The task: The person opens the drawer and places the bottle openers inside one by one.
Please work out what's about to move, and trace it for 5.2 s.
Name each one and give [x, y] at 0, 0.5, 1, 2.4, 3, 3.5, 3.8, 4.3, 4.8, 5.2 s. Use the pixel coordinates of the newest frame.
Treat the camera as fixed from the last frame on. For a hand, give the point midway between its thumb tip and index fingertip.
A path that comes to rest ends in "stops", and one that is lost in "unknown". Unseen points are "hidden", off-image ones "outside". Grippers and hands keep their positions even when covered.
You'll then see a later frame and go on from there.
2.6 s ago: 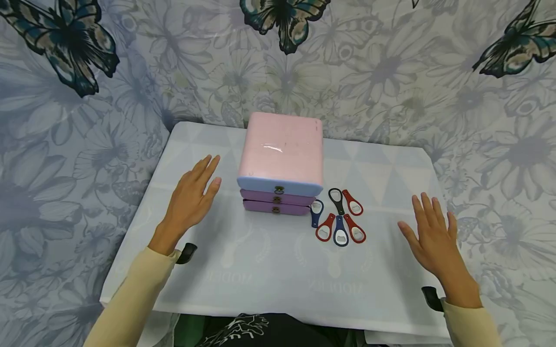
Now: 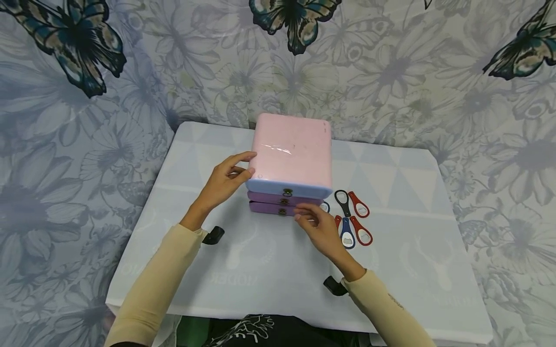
light blue plastic drawer: [288, 190] [288, 190] [288, 190] [287, 195] [286, 202] [285, 209] stops
right hand: [295, 212] [286, 204] [285, 202] [283, 213] [281, 227] [280, 242] [280, 246] [281, 247] [279, 249] [288, 253]

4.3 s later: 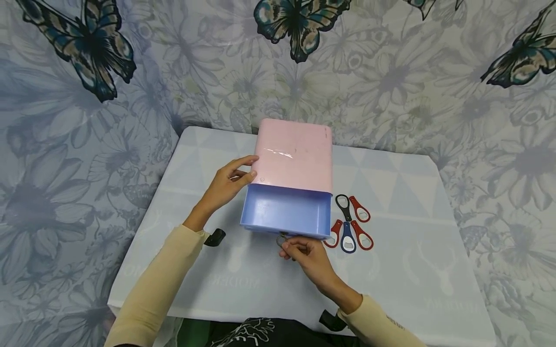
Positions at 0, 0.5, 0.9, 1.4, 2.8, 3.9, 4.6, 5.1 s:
red bottle opener: [362, 236] [362, 236] [362, 236] [362, 236] [362, 236] [364, 231] [368, 228] [365, 219]
right hand: [282, 248] [281, 250] [289, 254] [310, 251] [364, 237] [366, 238] [371, 235] [367, 226]

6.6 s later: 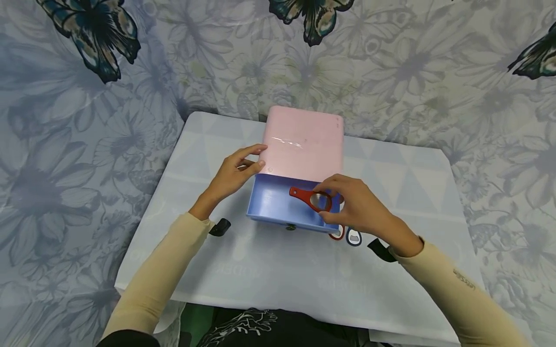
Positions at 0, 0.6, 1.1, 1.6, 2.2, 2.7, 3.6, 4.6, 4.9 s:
red bottle opener: [313, 199] [285, 202] [281, 205] stops
right hand: [318, 205] [288, 207] [283, 209] [283, 203] [309, 197] [334, 194] [360, 209] [355, 229] [353, 232]

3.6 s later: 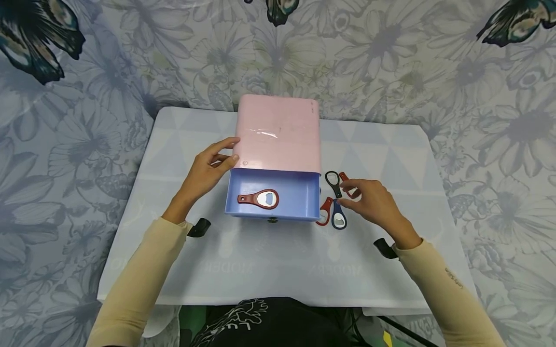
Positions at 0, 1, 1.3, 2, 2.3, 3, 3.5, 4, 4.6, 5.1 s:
blue bottle opener: [339, 215] [339, 215] [339, 215] [339, 214] [341, 213] [343, 209] [347, 201] [342, 199] [319, 193] [303, 193]
right hand: [341, 196] [338, 215] [336, 219] [334, 221] [337, 218] [342, 214] [348, 206] [345, 205] [322, 197] [307, 199]

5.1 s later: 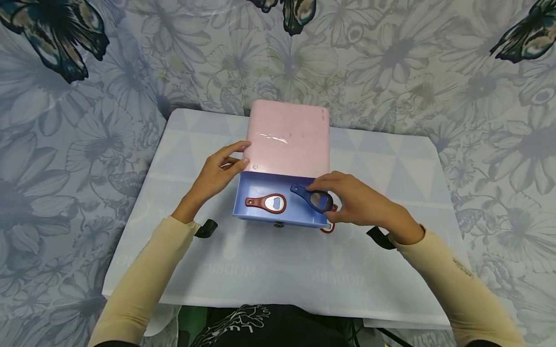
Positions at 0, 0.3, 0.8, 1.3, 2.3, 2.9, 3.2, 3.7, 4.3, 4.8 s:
light blue plastic drawer: [281, 200] [281, 200] [281, 200] [281, 200] [281, 200] [281, 200] [281, 200] [281, 199] [283, 193] [285, 187]
blue bottle opener: [314, 198] [307, 199] [305, 201] [299, 199] [305, 198] stops
right hand: [317, 204] [311, 204] [309, 206] [306, 205] [308, 230] [282, 250] [278, 235] [276, 231] [279, 216] [280, 205]

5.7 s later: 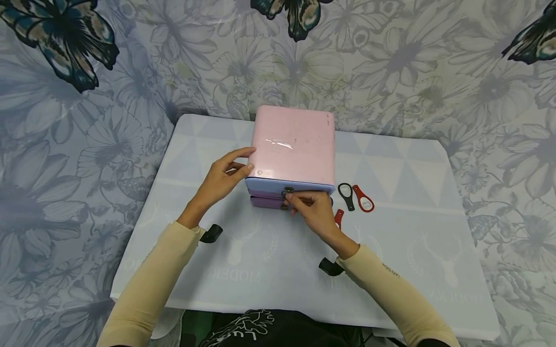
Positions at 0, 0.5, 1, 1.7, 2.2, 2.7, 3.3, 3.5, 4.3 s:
right hand: [285, 198] [286, 196] [288, 202] [289, 211] [288, 206] stops

